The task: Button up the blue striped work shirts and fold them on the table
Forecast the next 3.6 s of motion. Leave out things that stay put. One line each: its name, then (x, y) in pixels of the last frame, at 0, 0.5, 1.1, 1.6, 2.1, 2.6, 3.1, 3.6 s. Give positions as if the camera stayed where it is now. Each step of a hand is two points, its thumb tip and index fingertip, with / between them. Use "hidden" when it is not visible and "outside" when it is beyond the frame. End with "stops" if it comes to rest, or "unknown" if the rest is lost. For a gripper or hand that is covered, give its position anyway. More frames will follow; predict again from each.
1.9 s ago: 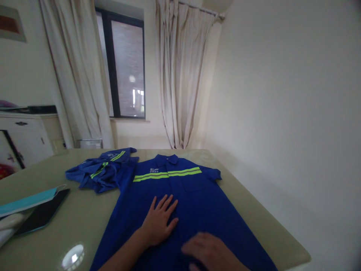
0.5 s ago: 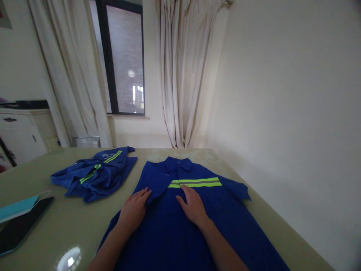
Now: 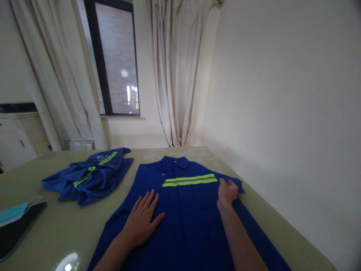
right hand: (221, 177)/(228, 177) (232, 177)/(249, 179) (219, 173)/(228, 166) unknown

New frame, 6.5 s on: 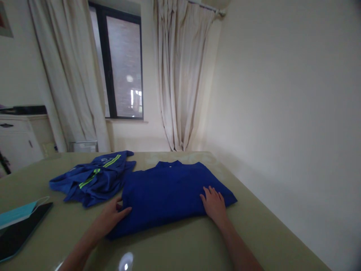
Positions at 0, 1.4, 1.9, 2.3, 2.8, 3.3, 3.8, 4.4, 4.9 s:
blue work shirt with wide lime stripes: (172, 193) (212, 174) (221, 177) stops
blue work shirt with thin stripes and gear logo: (95, 178) (129, 208) (144, 215) (141, 235) (147, 243) (160, 244) (153, 220) (161, 208) (161, 191)
left hand: (132, 207)/(127, 198) (162, 217)/(165, 217) (112, 208)/(113, 206) (130, 197)/(134, 191) (137, 198)/(139, 194) (119, 259)/(144, 199) (118, 168)/(114, 161) (154, 170)/(156, 165) (129, 205)/(136, 199)
right hand: (203, 194)/(205, 188) (202, 190)/(197, 188) (176, 211)/(172, 210) (175, 203)/(171, 202) (175, 197)/(175, 196) (194, 184)/(193, 185) (222, 166)/(223, 171) (192, 163)/(192, 157) (192, 226)/(191, 215)

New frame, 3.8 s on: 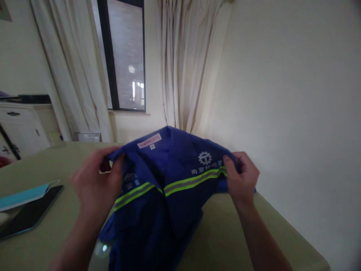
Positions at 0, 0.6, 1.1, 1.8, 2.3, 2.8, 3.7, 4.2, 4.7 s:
blue work shirt with thin stripes and gear logo: (158, 199) (164, 193) (164, 178) (166, 174) (165, 201) (160, 185) (161, 186) (160, 187) (162, 184)
left hand: (124, 154)/(120, 147) (158, 158)/(159, 153) (133, 190)/(140, 185) (144, 182)/(145, 186) (157, 209)/(154, 193) (147, 183)/(149, 179) (158, 207)/(157, 211) (159, 226)/(163, 219) (164, 202)/(166, 203)
right hand: (224, 155)/(225, 160) (194, 154)/(194, 148) (192, 211)/(191, 202) (188, 173)/(187, 176) (182, 215)/(183, 200) (171, 188)/(172, 178) (166, 204)/(170, 206) (170, 192)/(173, 197) (168, 195)/(172, 199)

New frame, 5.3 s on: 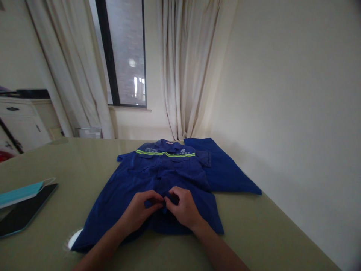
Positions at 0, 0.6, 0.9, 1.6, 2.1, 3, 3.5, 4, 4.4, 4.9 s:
left hand: (162, 204)/(164, 202) (159, 200)/(163, 197) (159, 199)/(162, 200) (163, 205)/(164, 210) (162, 203)/(163, 209) (164, 213)/(164, 210) (163, 229)/(162, 227) (163, 227)/(162, 226) (165, 221)/(160, 222) (168, 233)/(161, 226)
right hand: (166, 199)/(168, 201) (164, 199)/(163, 202) (166, 193)/(165, 200) (165, 201)/(167, 203) (164, 199)/(165, 202) (167, 198)/(166, 202) (168, 198)/(163, 195) (168, 200)/(162, 198) (167, 200)/(161, 199) (162, 200)/(156, 200)

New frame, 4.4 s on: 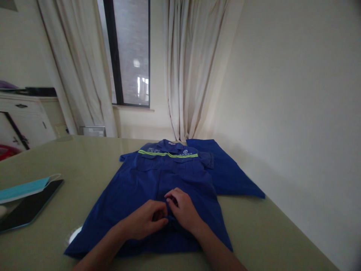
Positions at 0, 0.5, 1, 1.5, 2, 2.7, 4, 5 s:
left hand: (168, 221)/(163, 222) (170, 233)/(164, 226) (171, 235)/(167, 231) (164, 213)/(169, 208) (163, 210)/(168, 208) (163, 206)/(172, 200) (162, 208)/(163, 207) (164, 202)/(166, 205)
right hand: (169, 200)/(164, 198) (165, 200)/(159, 199) (166, 205)/(169, 205) (170, 204)/(170, 194) (170, 197)/(167, 195) (168, 205)/(163, 199) (170, 205)/(169, 204) (170, 202)/(169, 203)

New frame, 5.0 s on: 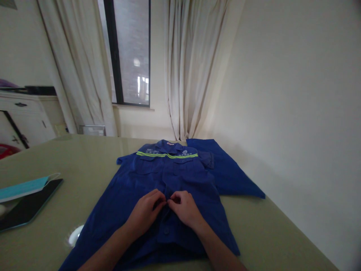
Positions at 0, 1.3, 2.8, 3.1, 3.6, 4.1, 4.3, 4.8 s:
left hand: (164, 202)/(166, 205) (165, 199)/(167, 197) (162, 202)/(166, 192) (166, 195)/(170, 191) (165, 190)/(167, 191) (165, 190)/(169, 190) (166, 189)/(169, 190) (164, 188)/(166, 188)
right hand: (170, 202)/(168, 203) (169, 202)/(167, 201) (172, 201)/(172, 197) (177, 199)/(175, 194) (171, 189)/(168, 186) (170, 188)/(169, 186) (171, 188)/(169, 187) (171, 185)/(166, 188)

